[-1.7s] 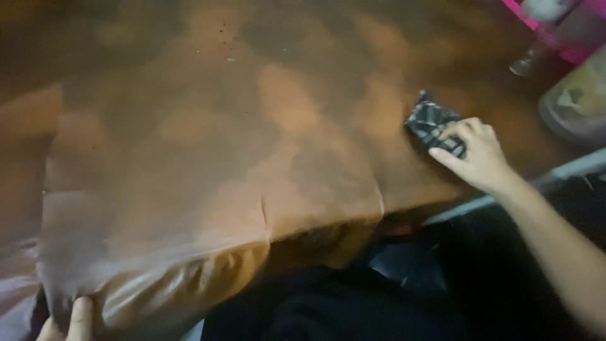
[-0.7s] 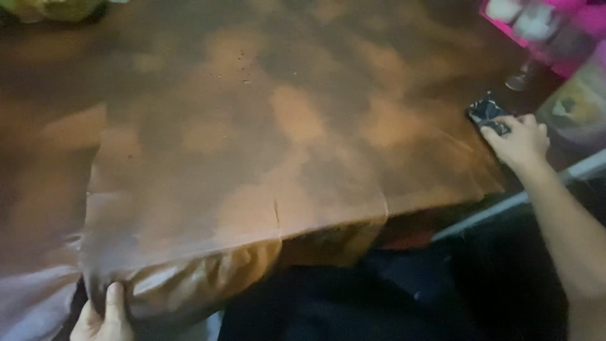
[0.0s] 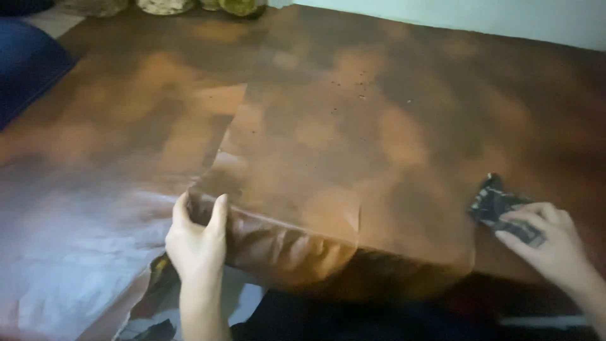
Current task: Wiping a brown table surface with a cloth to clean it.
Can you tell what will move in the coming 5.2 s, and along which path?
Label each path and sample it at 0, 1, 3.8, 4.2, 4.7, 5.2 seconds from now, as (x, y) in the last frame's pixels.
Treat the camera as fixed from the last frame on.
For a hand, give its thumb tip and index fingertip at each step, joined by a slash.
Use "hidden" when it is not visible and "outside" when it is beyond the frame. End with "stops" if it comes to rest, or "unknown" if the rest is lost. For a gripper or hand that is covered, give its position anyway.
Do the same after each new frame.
dark plaid cloth: (502, 209) (348, 181) (318, 132) (319, 135) (362, 138) (352, 66)
left hand: (221, 199)/(187, 195) (205, 228)/(204, 217) unknown
right hand: (502, 239)/(506, 222) (358, 203)/(352, 187) (317, 142)/(320, 128) (318, 143)/(320, 130) (371, 145)/(370, 133) (346, 69)/(351, 61)

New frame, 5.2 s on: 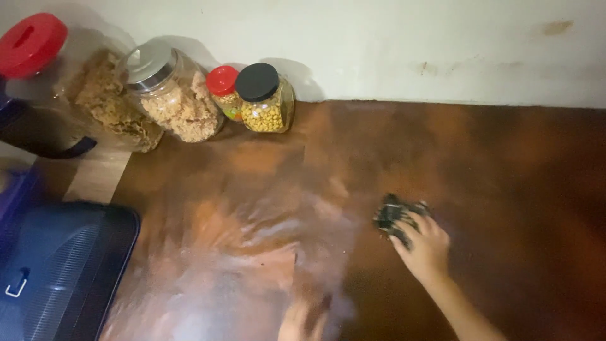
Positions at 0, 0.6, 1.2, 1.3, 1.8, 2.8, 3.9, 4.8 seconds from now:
dark plaid cloth: (400, 218) (350, 144) (349, 156) (349, 156) (349, 156) (481, 113) (371, 101) (320, 108)
left hand: (331, 294)/(329, 274) (317, 250)/(304, 220) (319, 252)/(304, 219) (319, 252)/(304, 219) (317, 252)/(303, 220) (314, 252)/(300, 223) (315, 251)/(302, 221) (317, 256)/(302, 222)
right hand: (393, 237)/(398, 225) (352, 159)/(350, 149) (338, 110)/(338, 100) (337, 108)/(337, 100) (336, 110)/(334, 96) (482, 126)/(484, 114) (371, 104)/(370, 95) (306, 112)/(310, 106)

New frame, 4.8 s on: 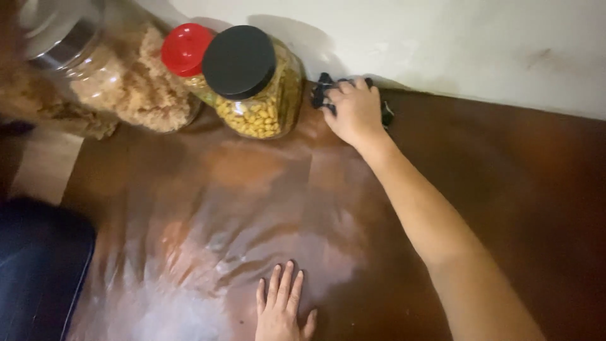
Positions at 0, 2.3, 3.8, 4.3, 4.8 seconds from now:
dark plaid cloth: (346, 98) outside outside outside outside
left hand: (316, 313)/(301, 272) (287, 278)/(289, 271) (283, 333)/(281, 306) outside outside
right hand: (324, 106)/(330, 95) outside outside outside outside

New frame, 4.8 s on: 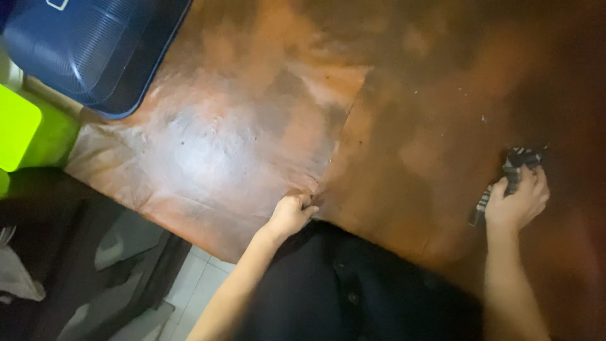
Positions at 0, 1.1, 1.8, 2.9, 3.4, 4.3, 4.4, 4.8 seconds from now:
dark plaid cloth: (513, 175) (516, 175) (516, 173) (511, 174) outside (573, 194) (555, 168) (292, 215)
left hand: (315, 210)/(301, 212) (314, 213)/(305, 213) (312, 214)/(308, 211) (309, 209)/(301, 209) (308, 218)/(302, 213) (311, 240)/(299, 237) (305, 240)/(296, 244) (294, 255)/(291, 253)
right hand: (504, 182)/(523, 168) (508, 184)/(525, 172) (506, 182)/(524, 170) (510, 181)/(521, 171) outside (571, 195)/(596, 185) (545, 174)/(565, 162) (302, 228)/(280, 232)

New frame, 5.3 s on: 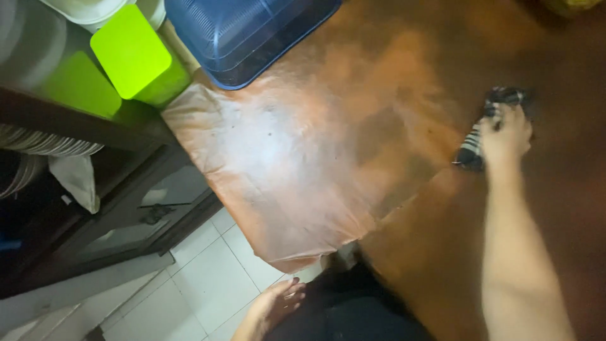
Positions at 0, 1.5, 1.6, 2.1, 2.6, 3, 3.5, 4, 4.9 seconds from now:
dark plaid cloth: (492, 121) (263, 160) (321, 100) (236, 109) (208, 85) (186, 143) (370, 55) (275, 234) (390, 117)
left hand: (293, 279)/(300, 281) (249, 199)/(233, 186) (250, 198)/(232, 185) (252, 200)/(233, 187) (251, 197)/(232, 184) (252, 199)/(233, 187) (246, 199)/(230, 185) (235, 165)/(221, 152) (279, 162)/(259, 143)
right hand: (486, 120)/(500, 106) (286, 173)/(259, 164) (331, 104)/(319, 87) (234, 123)/(234, 106) (210, 105)/(201, 85) (200, 152)/(179, 142) (368, 77)/(367, 61) (287, 241)/(263, 239) (396, 133)/(391, 107)

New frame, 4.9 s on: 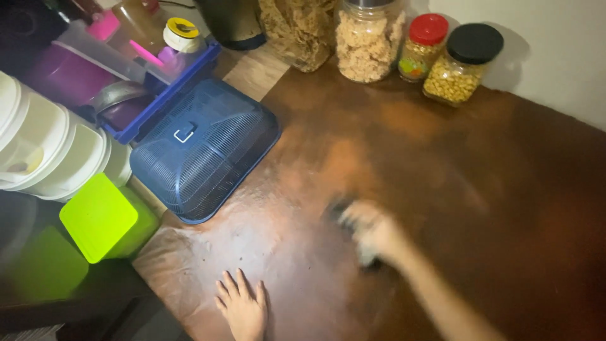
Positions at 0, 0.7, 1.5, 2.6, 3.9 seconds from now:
dark plaid cloth: (350, 224) (270, 263) (265, 210) (287, 279) (401, 296)
left hand: (261, 285)/(237, 271) (266, 290)/(242, 273) (268, 288)/(243, 272) (261, 288)/(239, 272) (271, 266)/(263, 257)
right hand: (360, 237)/(348, 216) (281, 276)/(270, 280) (265, 230)/(263, 223) (306, 299)/(289, 294) (419, 325)/(402, 309)

